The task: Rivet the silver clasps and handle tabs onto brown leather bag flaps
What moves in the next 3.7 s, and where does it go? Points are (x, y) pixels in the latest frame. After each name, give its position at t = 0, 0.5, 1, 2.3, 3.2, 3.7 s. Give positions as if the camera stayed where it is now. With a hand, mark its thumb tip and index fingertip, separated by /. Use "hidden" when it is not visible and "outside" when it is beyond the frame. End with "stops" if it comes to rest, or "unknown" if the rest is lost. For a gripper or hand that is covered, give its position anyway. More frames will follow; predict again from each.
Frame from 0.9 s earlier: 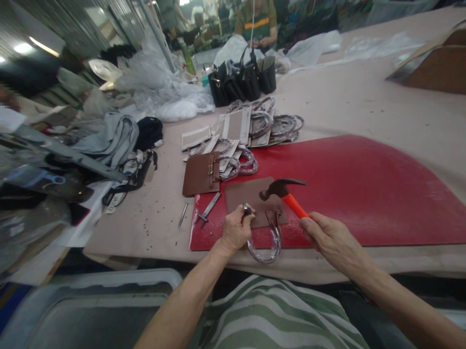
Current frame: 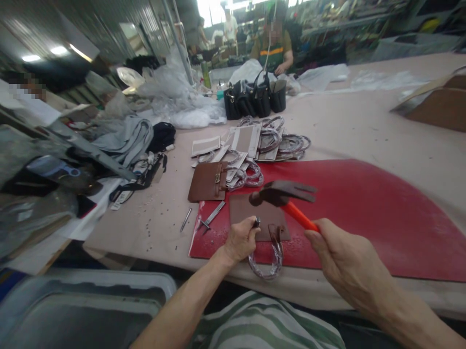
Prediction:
claw hammer with orange and black handle: (320, 236) (315, 238) (330, 230) (335, 235) stops
flat dark steel punch: (256, 223) (254, 227) (253, 223) (244, 224) (250, 224) (255, 224)
right hand: (307, 231)/(319, 247) (309, 235)/(323, 253) (321, 221)/(330, 241) (271, 233)/(271, 219) stops

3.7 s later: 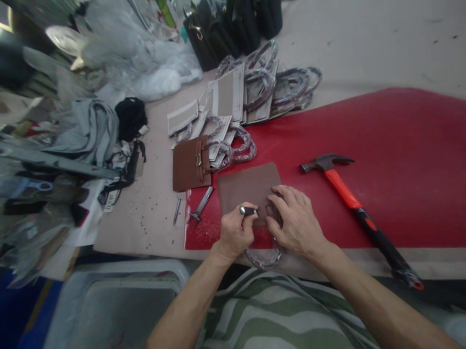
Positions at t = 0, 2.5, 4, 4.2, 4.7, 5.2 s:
flat dark steel punch: (248, 210) (257, 212) (167, 216) stops
left hand: (252, 213)/(257, 209) (259, 217)/(265, 212) (193, 209)/(196, 208) (192, 207)/(193, 209) (182, 202)/(184, 204) (178, 208)/(175, 214)
right hand: (271, 215)/(268, 199) (262, 219)/(262, 208) (263, 222)/(264, 203) (263, 220)/(264, 203) (261, 220)/(262, 202) (264, 222)/(263, 204)

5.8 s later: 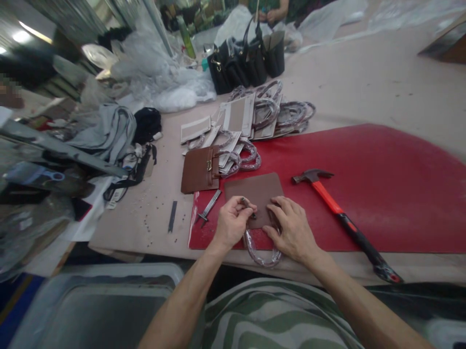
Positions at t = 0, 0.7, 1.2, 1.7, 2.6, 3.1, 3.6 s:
claw hammer with orange and black handle: (340, 213) (340, 213) (341, 213) (344, 221) (351, 223) (340, 215) (340, 215)
thin silver rod punch: (246, 204) (247, 207) (253, 208) (258, 209) (260, 210) (257, 214) (180, 200)
left hand: (252, 208)/(248, 205) (251, 209)/(252, 207) (254, 212)/(259, 212) (257, 213)/(262, 214) (258, 214)/(262, 215) (256, 213)/(259, 214) (183, 199)/(184, 202)
right hand: (267, 224)/(267, 208) (267, 225)/(268, 209) (326, 213)/(331, 206) (329, 214)/(333, 228) (342, 216)/(350, 233) (270, 223)/(269, 206) (270, 224)/(270, 206)

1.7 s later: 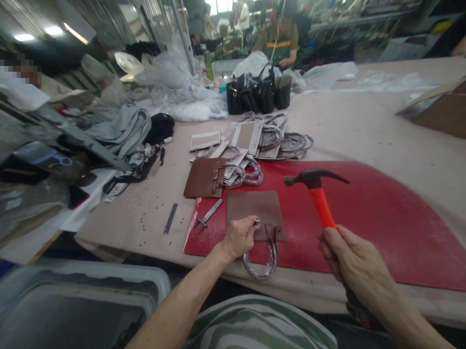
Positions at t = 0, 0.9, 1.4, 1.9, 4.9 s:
thin silver rod punch: (256, 222) (258, 223) (257, 226) (184, 202) (179, 211)
left hand: (255, 225)/(259, 226) (256, 226)/(259, 227) (255, 224)/(257, 226) (187, 202)/(186, 205) unknown
right hand: (321, 231)/(323, 245) (331, 237)/(337, 254) (266, 237)/(267, 221) (265, 238)/(267, 220) (263, 225)/(263, 218)

